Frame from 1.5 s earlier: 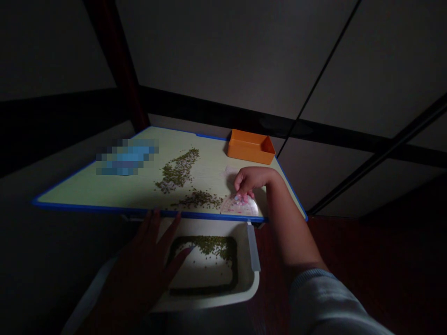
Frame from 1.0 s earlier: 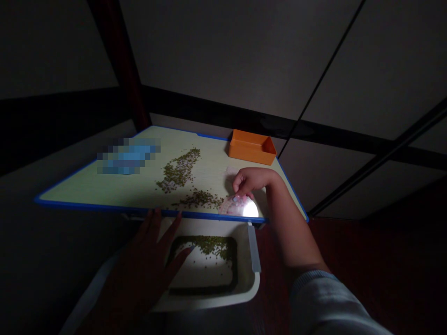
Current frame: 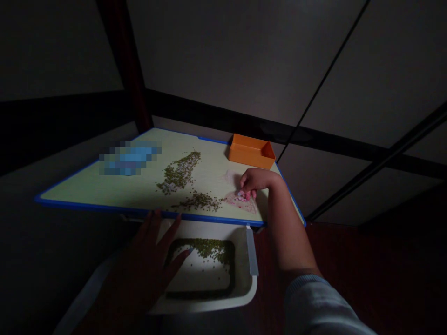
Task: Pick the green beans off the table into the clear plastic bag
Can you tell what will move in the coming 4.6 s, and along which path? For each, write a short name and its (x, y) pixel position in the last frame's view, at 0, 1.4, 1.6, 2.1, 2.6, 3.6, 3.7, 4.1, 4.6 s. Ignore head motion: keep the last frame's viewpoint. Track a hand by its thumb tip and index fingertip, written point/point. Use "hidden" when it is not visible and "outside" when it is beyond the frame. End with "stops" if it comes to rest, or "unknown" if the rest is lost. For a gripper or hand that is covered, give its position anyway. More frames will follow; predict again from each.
clear pink plastic scraper: (242, 201) (242, 198) (239, 199) (238, 201) (238, 207) (241, 198) (240, 196) (238, 200) (239, 190)
right hand: (240, 198)/(244, 196) (240, 191)/(243, 192) (239, 192)/(242, 193) (237, 195)/(239, 195) (235, 202)/(238, 202) (240, 193)/(243, 193) (242, 190)/(244, 190) (241, 193)/(240, 193) (243, 184)/(242, 187)

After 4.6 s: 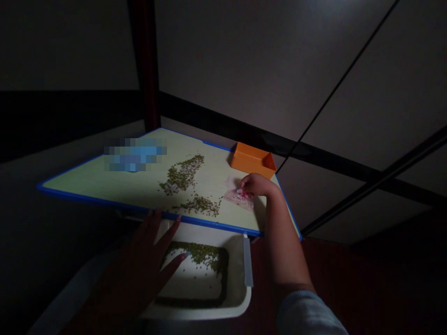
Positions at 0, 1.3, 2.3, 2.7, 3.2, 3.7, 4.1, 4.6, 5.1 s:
clear pink plastic scraper: (239, 197) (240, 195) (239, 203) (237, 202) (238, 200) (234, 196) (237, 188) (229, 184) (220, 193)
right hand: (243, 192)/(242, 195) (241, 187)/(243, 190) (239, 196)/(242, 197) (239, 196)/(242, 198) (240, 193)/(244, 196) (237, 188)/(240, 191) (242, 183)/(243, 186) (232, 179)/(234, 182) (221, 185)/(224, 189)

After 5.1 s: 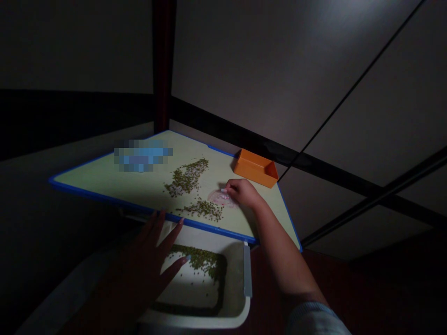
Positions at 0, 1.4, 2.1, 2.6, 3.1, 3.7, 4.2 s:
clear pink plastic scraper: (223, 198) (247, 215) (245, 213) (241, 216) (245, 219) (243, 225) (241, 222)
right hand: (225, 190)/(227, 195) (247, 209)/(251, 208) (246, 207)/(247, 208) (241, 211)/(244, 211) (243, 214)/(247, 213) (242, 219)/(244, 217) (239, 218)/(243, 216)

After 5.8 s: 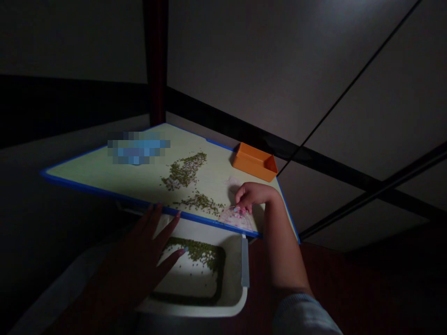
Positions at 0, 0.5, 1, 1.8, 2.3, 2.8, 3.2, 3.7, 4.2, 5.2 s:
clear pink plastic scraper: (236, 218) (237, 217) (238, 215) (238, 210) (237, 212) (239, 212) (234, 208) (230, 202) (229, 203) (229, 192)
left hand: (180, 250)/(179, 217) (180, 250)/(179, 217) (180, 249)/(178, 218) (180, 248)/(178, 217) (180, 249)/(178, 218) (180, 248)/(179, 216) (179, 248)/(178, 215) (176, 255)/(186, 230) (110, 198)/(97, 219) (94, 173)/(146, 157)
right hand: (236, 212)/(239, 211) (235, 211)/(238, 210) (235, 208)/(237, 209) (236, 203)/(238, 204) (234, 205)/(237, 207) (236, 205)/(237, 206) (236, 200)/(236, 202) (232, 196)/(234, 197) (231, 197)/(233, 197) (230, 183)/(236, 188)

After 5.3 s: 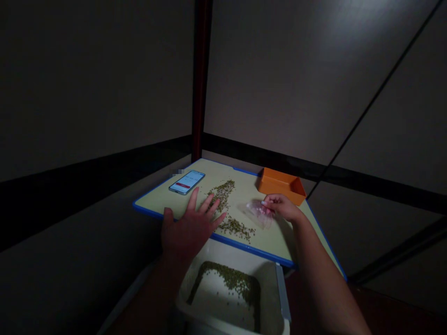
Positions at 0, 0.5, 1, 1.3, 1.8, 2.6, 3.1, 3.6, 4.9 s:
clear pink plastic scraper: (258, 213) (267, 210) (267, 210) (267, 210) (267, 210) (262, 216) (276, 231) stops
left hand: (170, 201)/(199, 188) (180, 200)/(211, 193) (197, 203)/(193, 221) (196, 203)/(192, 223) (212, 234)/(204, 227) unknown
right hand: (262, 203)/(265, 208) (282, 185)/(285, 193) (291, 180)/(293, 192) (299, 179)/(299, 190) (303, 178)/(298, 192) (261, 208)/(265, 214) (263, 224)/(273, 225) (262, 224)/(274, 225) (269, 218)/(279, 222)

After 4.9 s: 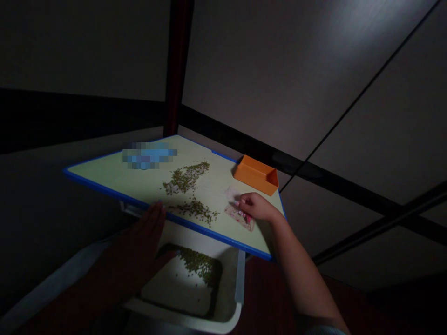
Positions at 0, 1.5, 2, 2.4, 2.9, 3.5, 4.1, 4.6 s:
clear pink plastic scraper: (239, 216) (227, 197) (222, 203) (217, 177) (214, 180) (219, 179) (210, 182) (200, 179)
right hand: (236, 205)/(245, 210) (229, 192)/(228, 191) (225, 195)/(224, 196) (220, 171)/(220, 173) (215, 173)/(217, 176) (219, 171)/(222, 173) (209, 173)/(212, 174) (199, 174)/(205, 175)

